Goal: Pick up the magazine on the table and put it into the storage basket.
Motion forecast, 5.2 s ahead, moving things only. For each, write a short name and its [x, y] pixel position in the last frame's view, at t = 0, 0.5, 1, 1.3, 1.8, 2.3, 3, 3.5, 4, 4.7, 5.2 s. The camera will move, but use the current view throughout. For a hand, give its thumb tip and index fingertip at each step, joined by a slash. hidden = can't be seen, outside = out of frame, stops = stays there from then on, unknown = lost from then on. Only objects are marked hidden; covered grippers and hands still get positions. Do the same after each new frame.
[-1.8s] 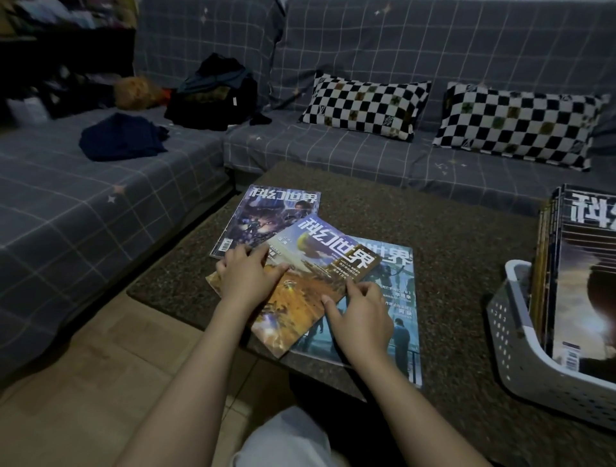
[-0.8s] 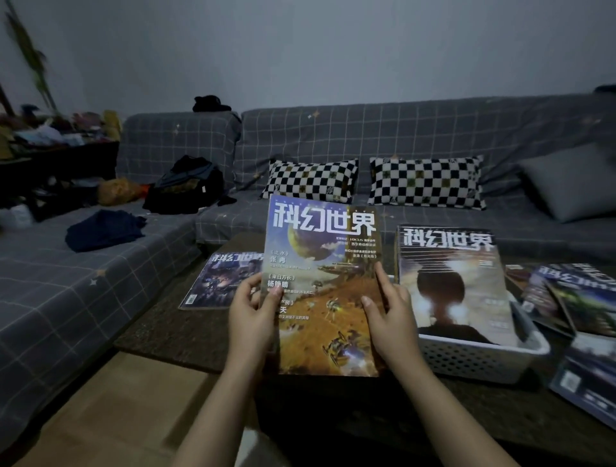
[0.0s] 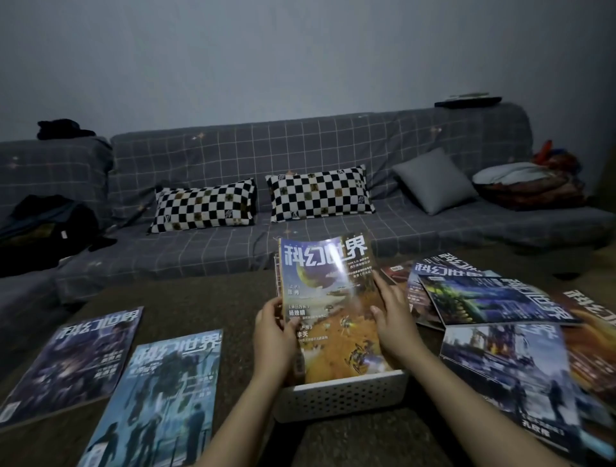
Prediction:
magazine with orange desert and planet cover: [332, 310] [332, 313] [333, 304] [331, 289] [327, 313] [332, 309] [330, 306] stops
magazine with lavender rocket launchpad cover: [515, 376] [515, 376] [515, 376] [515, 376] [515, 376] [515, 376] [515, 376] [515, 376] [515, 376] [514, 371] [531, 417]
stack of magazines: [278, 279] [297, 282] [318, 286] [331, 288] [323, 298] stops
left hand: [296, 315]/[286, 298] [291, 291]/[287, 286] [292, 280]/[292, 261] [286, 268]/[273, 243] [284, 275]/[272, 254] [284, 274]/[278, 256] [281, 275]/[276, 261] [289, 300]/[265, 284] [398, 332]/[398, 321] [463, 356]/[451, 347] [467, 386]/[453, 385]
right hand: [372, 305]/[373, 266] [357, 281]/[363, 278] [359, 268]/[361, 257] [361, 256]/[366, 239] [354, 271]/[360, 265] [360, 268]/[364, 266] [354, 278]/[360, 280] [354, 298]/[374, 282] [431, 333]/[431, 317] [534, 385]/[554, 376] [579, 419]/[582, 418]

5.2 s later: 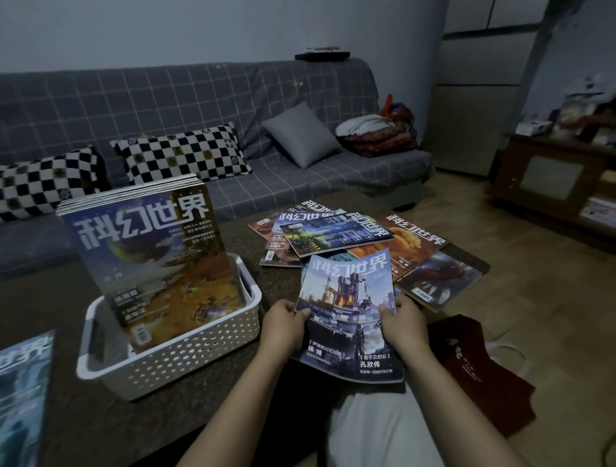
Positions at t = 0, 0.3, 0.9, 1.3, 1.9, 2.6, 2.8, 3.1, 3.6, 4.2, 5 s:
magazine with lavender rocket launchpad cover: [347, 313] [342, 312] [197, 257] [166, 258] [177, 272] [174, 272] [169, 272] [168, 272] [170, 265] stops
magazine with teal robot cover: [19, 404] [19, 404] [19, 404] [19, 404] [19, 404] [19, 404] [19, 404] [19, 404] [19, 404] [26, 415] [37, 428]
left hand: [308, 306]/[299, 308] [291, 313]/[287, 300] [137, 288]/[103, 247] [120, 309]/[72, 270] [121, 306]/[87, 271] [121, 301]/[85, 270] [120, 301]/[83, 270] [121, 307]/[79, 279] [29, 349]/[16, 318] outside outside
right hand: [380, 303]/[384, 302] [387, 307]/[387, 302] [239, 246]/[241, 237] [210, 251]/[207, 242] [220, 262]/[230, 246] [218, 259]/[228, 246] [214, 260]/[226, 243] [212, 267]/[231, 240] [76, 334]/[72, 310] outside/[19, 408] [26, 443]/[55, 407]

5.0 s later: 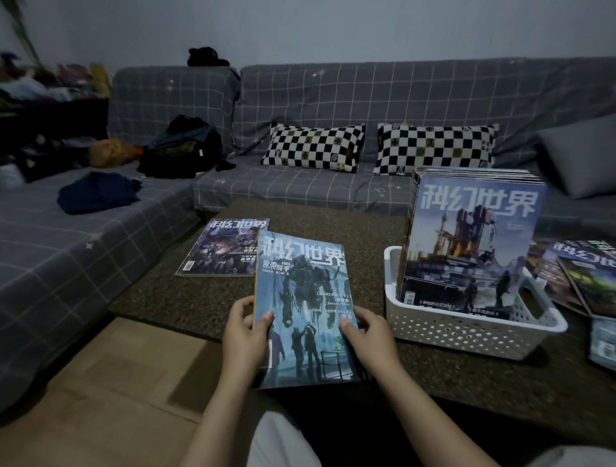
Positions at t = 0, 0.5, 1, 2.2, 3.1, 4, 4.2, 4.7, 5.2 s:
magazine with teal robot cover: [305, 308] [361, 252] [489, 221] [465, 255] [466, 255] [434, 259] stops
magazine with dark purple sci-fi cover: [224, 247] [224, 247] [224, 247] [224, 247] [224, 247] [224, 247] [228, 246] [239, 255] [272, 257]
left hand: [270, 310]/[260, 297] [310, 253]/[301, 236] [439, 229]/[433, 211] [417, 252]/[410, 250] [420, 251]/[407, 243] [243, 257]/[242, 252] [225, 260]/[218, 257] [221, 263]/[200, 266] [236, 276]/[223, 266]
right hand: [339, 318]/[349, 306] [414, 263]/[426, 234] [547, 241]/[569, 211] [517, 265]/[527, 263] [523, 268]/[537, 258] [274, 260]/[279, 248] [256, 263]/[266, 253] [263, 263]/[273, 254] [303, 266]/[310, 257]

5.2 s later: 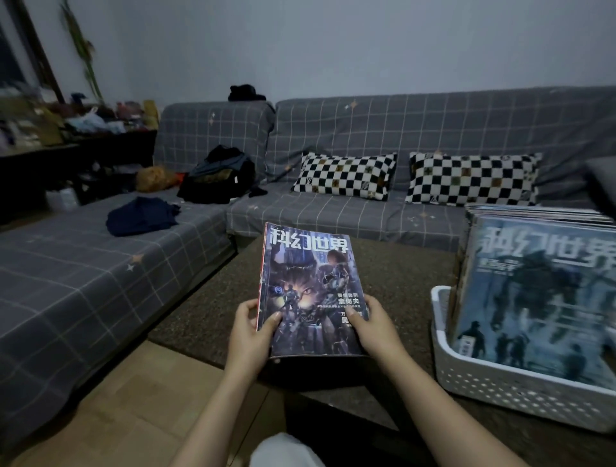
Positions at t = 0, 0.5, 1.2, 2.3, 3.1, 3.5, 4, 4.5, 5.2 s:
magazine with dark purple sci-fi cover: [311, 292] [456, 262] [529, 294] [514, 299] [491, 292] stops
left hand: [278, 312]/[264, 301] [401, 288]/[393, 271] [483, 317]/[476, 310] [470, 310]/[464, 309] outside outside outside outside outside
right hand: [346, 305]/[352, 294] [526, 298]/[541, 283] [592, 330]/[611, 327] [593, 332]/[605, 318] outside outside outside outside outside

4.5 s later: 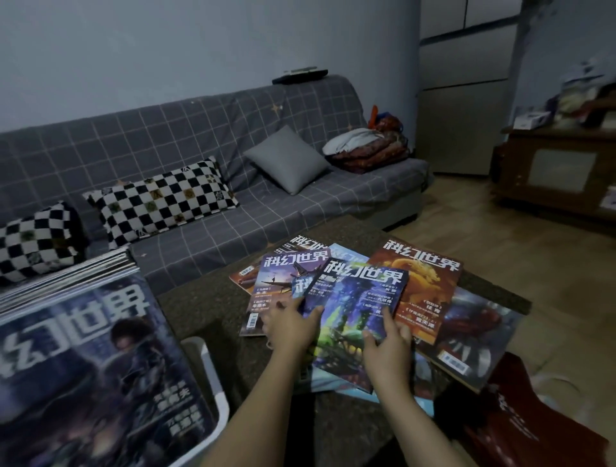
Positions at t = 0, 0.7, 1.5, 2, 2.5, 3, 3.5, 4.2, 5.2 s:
magazine with purple and green forest cover: [351, 318] [262, 350] [85, 388] [102, 394] [104, 394] [97, 399] [78, 399] stops
magazine with blue waterfall cliffs cover: [325, 371] [325, 371] [325, 371] [325, 371] [325, 371] [325, 371] [325, 371] [340, 339] [179, 397]
left hand: [323, 305]/[303, 297] [162, 373]/[172, 375] outside outside outside outside [246, 380]/[242, 365] [320, 354]/[303, 357] outside
right hand: [367, 327]/[385, 302] [328, 367]/[342, 313] [168, 382]/[158, 344] [177, 385]/[171, 367] [169, 380]/[177, 337] [162, 395]/[186, 334] [290, 366]/[289, 342] [376, 362]/[389, 347] [256, 409]/[266, 373]

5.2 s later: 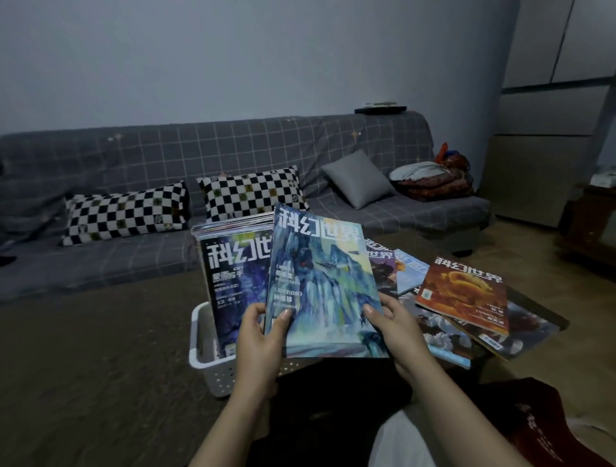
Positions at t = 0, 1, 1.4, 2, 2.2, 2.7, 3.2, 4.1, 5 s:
magazine with blue waterfall cliffs cover: [322, 287] [258, 286] [263, 291] [253, 293] [253, 293] [253, 293] [253, 293] [253, 293] hidden
magazine with golden dragon cover: [464, 294] [464, 294] [464, 294] [464, 294] [464, 294] [465, 286] [462, 292] [345, 265] [259, 281]
left hand: [288, 308]/[280, 311] [218, 315]/[211, 303] [221, 317]/[215, 310] [297, 303]/[295, 294] [349, 297]/[349, 289] [431, 295]/[427, 289] [436, 295]/[426, 296] [301, 294]/[294, 289] [218, 317]/[214, 297]
right hand: [363, 304]/[368, 290] [298, 299]/[302, 292] [303, 305]/[313, 291] [328, 297]/[328, 286] [376, 299]/[377, 289] [464, 312]/[477, 304] [472, 314]/[491, 309] [386, 290]/[395, 275] [299, 293]/[303, 283]

